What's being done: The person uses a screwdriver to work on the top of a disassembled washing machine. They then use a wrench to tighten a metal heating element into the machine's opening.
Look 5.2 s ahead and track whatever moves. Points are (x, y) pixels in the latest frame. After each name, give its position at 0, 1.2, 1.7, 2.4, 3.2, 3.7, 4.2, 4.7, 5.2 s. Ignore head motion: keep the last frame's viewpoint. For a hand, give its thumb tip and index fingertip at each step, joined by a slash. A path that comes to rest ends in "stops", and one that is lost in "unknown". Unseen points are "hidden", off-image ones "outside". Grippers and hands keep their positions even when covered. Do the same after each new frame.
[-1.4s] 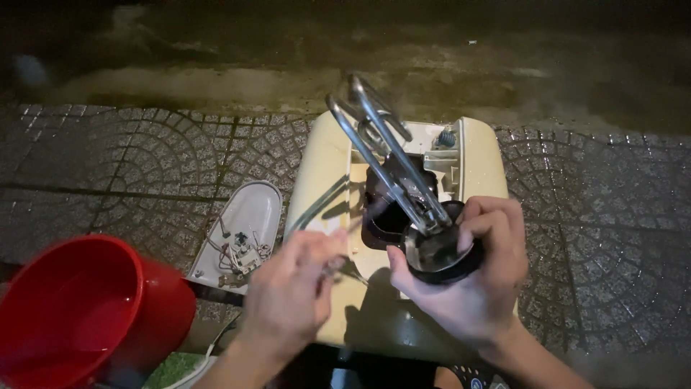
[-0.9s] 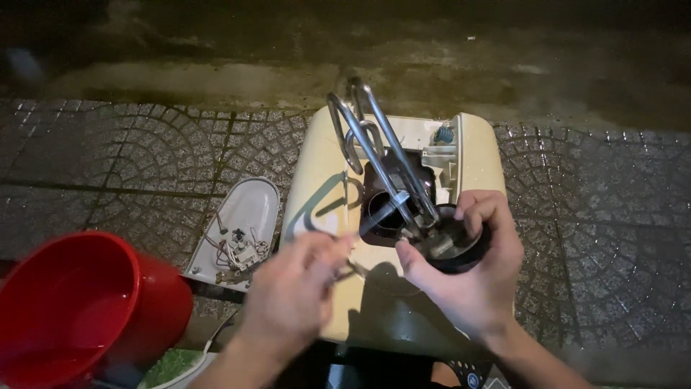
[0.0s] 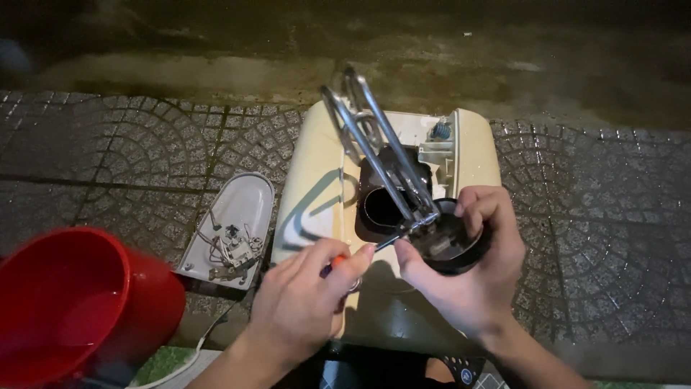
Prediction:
metal heating element with black flange: (397, 175) (397, 176) (398, 172) (402, 174) (394, 162) (390, 164) (391, 162) (417, 172) (417, 173)
blue-orange screwdriver and socket wrench bunch: (348, 261) (341, 240) (331, 224) (352, 246) (331, 232) (346, 251) (334, 242) (308, 272) (295, 309)
left hand: (357, 280)/(363, 246) (337, 258)/(353, 233) (334, 243)/(340, 206) (346, 253)/(366, 226) (327, 265)/(347, 227) (336, 269)/(350, 228) (335, 260)/(343, 221) (313, 289)/(332, 244) (290, 305)/(329, 292)
right hand: (407, 252)/(465, 231) (410, 247)/(465, 232) (407, 244)/(464, 227) (401, 239)/(451, 232) (404, 229)/(442, 236) (401, 229)/(438, 233) (399, 230)/(439, 229) (416, 236)/(471, 223) (419, 235)/(473, 222)

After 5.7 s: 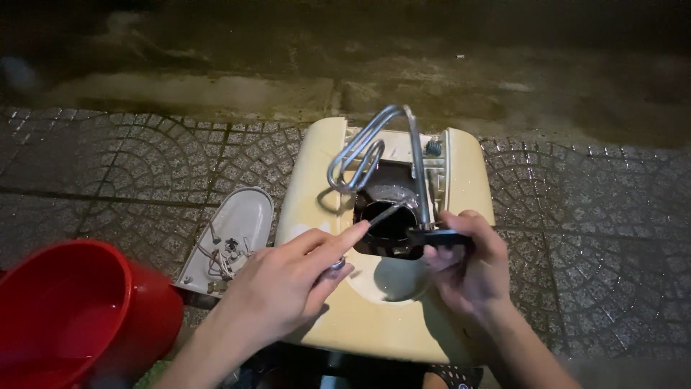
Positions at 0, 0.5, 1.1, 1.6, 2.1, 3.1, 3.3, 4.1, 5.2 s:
metal heating element with black flange: (408, 184) (376, 192) (366, 199) (367, 193) (368, 181) (329, 196) (328, 200) (330, 203) (326, 217)
blue-orange screwdriver and socket wrench bunch: (338, 251) (333, 255) (334, 264) (335, 257) (350, 246) (330, 239) (330, 242) (331, 245) (318, 259)
left hand: (337, 272)/(360, 222) (326, 274)/(352, 221) (326, 291)/(359, 246) (330, 285)/(360, 243) (347, 265)/(373, 221) (333, 258)/(338, 212) (337, 263)/(336, 215) (339, 260)/(343, 226) (321, 284)/(324, 248)
right hand: (453, 222)/(466, 236) (465, 234)/(421, 227) (457, 241)/(430, 236) (451, 236)/(433, 234) (433, 218)/(420, 208) (378, 219)/(394, 212) (382, 220)/(399, 211) (372, 216)/(389, 211) (374, 227)/(394, 218)

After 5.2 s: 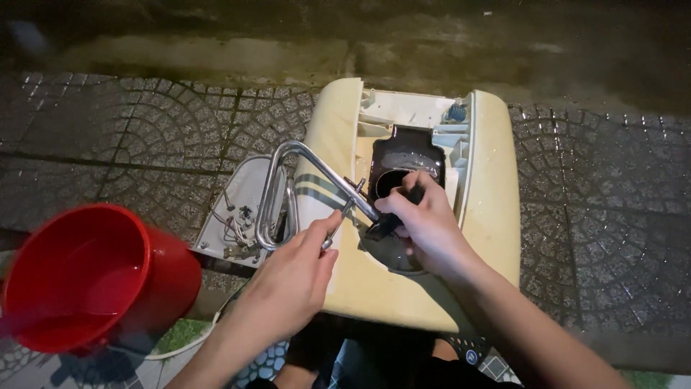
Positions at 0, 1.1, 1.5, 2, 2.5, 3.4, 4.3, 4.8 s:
metal heating element with black flange: (337, 189) (344, 167) (344, 170) (342, 171) (343, 177) (337, 170) (340, 170) (347, 151)
blue-orange screwdriver and socket wrench bunch: (328, 231) (317, 218) (327, 232) (329, 233) (322, 231) (317, 227) (304, 220) (340, 204)
left hand: (332, 256)/(334, 220) (324, 243)/(325, 195) (319, 258)/(332, 203) (321, 267)/(334, 207) (320, 258)/(327, 205) (314, 255)/(320, 200) (301, 252)/(305, 195) (331, 223)/(351, 191)
right hand: (387, 200)/(408, 191) (394, 197)/(419, 187) (395, 197)/(417, 187) (395, 197)/(414, 187) (390, 198)/(411, 188) (383, 190)/(403, 183) (383, 190)/(404, 181) (385, 175)/(403, 175)

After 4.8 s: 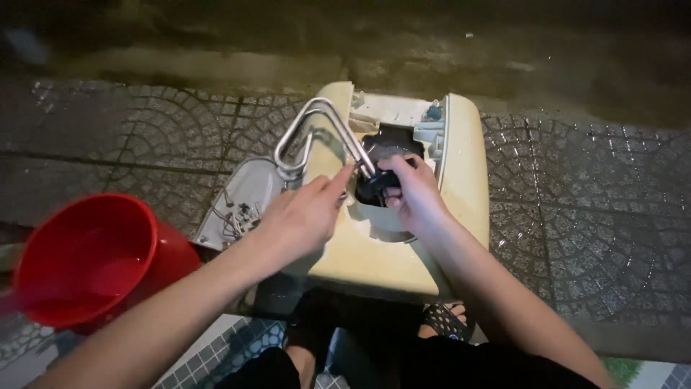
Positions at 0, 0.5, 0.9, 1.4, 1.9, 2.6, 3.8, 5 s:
metal heating element with black flange: (345, 140) (350, 143) (350, 143) (343, 146) (368, 124) (402, 130) (363, 148) (345, 134)
blue-orange screwdriver and socket wrench bunch: (339, 186) (346, 180) (344, 184) (336, 188) (333, 210) (302, 214) (309, 195) (327, 194)
left hand: (330, 201)/(349, 176) (338, 197)/(358, 163) (349, 194)/(357, 166) (342, 196)/(351, 169) (325, 229)/(352, 189) (302, 204)/(303, 152) (314, 212)/(324, 163) (325, 217)/(339, 164)
right hand: (379, 161)/(395, 163) (385, 160)/(401, 162) (382, 160)/(396, 162) (378, 158)/(395, 160) (413, 155)/(421, 157) (424, 182)/(399, 158) (403, 185)/(432, 171) (360, 198)/(388, 181)

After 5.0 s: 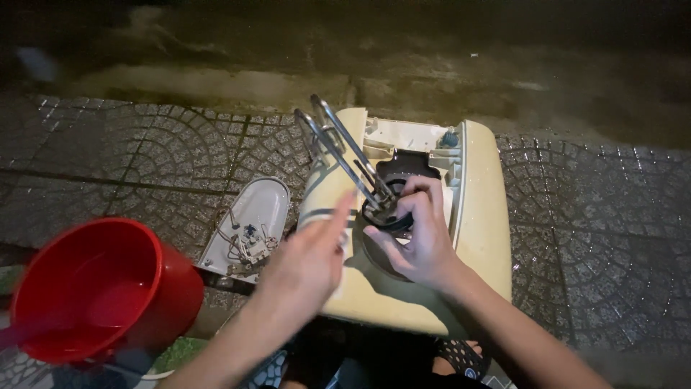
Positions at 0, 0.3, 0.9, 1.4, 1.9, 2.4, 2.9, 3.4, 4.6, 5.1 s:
metal heating element with black flange: (354, 164) (355, 166) (355, 163) (356, 164) (360, 158) (367, 152) (384, 148) (375, 152) (377, 148) (368, 154)
blue-orange screwdriver and socket wrench bunch: (336, 227) (341, 222) (344, 229) (343, 239) (344, 236) (340, 262) (351, 243) (337, 232) (339, 241) (338, 262)
left hand: (334, 251)/(348, 196) (329, 240)/(349, 193) (338, 253)/(350, 201) (339, 262)/(354, 214) (338, 256)/(354, 207) (353, 243)/(372, 220) (348, 264)/(361, 218) (335, 248)/(350, 195) (327, 271)/(349, 205) (353, 253)/(372, 238)
right hand: (370, 230)/(400, 214) (374, 224)/(406, 212) (377, 228)/(407, 212) (377, 232)/(409, 216) (380, 228)/(414, 216) (391, 224)/(425, 208) (394, 217)/(428, 208) (383, 221)/(413, 218) (392, 222)/(427, 208) (396, 231)/(425, 221)

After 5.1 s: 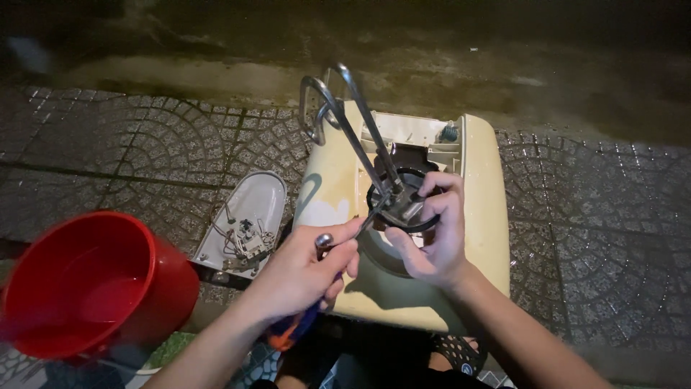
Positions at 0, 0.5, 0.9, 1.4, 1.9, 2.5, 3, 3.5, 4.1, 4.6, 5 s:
metal heating element with black flange: (367, 149) (379, 141) (387, 137) (381, 140) (368, 150) (371, 149) (375, 146) (376, 144) (376, 145) (381, 143) (382, 138)
blue-orange screwdriver and socket wrench bunch: (336, 259) (346, 239) (345, 242) (346, 244) (333, 219) (332, 224) (337, 227) (343, 233) (341, 235) (335, 234) (340, 263)
left hand: (351, 250)/(370, 235) (343, 255)/(359, 209) (350, 256)/(364, 210) (342, 272)/(358, 210) (325, 223)/(345, 178) (322, 230)/(353, 190) (322, 238)/(354, 190) (334, 265)/(362, 198) (333, 266)/(360, 200) (322, 259)/(351, 200) (350, 261)/(368, 227)
right hand: (394, 228)/(424, 217) (394, 224)/(427, 217) (407, 220)/(435, 213) (398, 226)/(424, 219) (387, 227)/(415, 219) (391, 226)/(417, 217) (390, 225)/(416, 215) (387, 224)/(415, 213) (388, 222)/(415, 214) (396, 218)/(423, 212) (392, 224)/(424, 221)

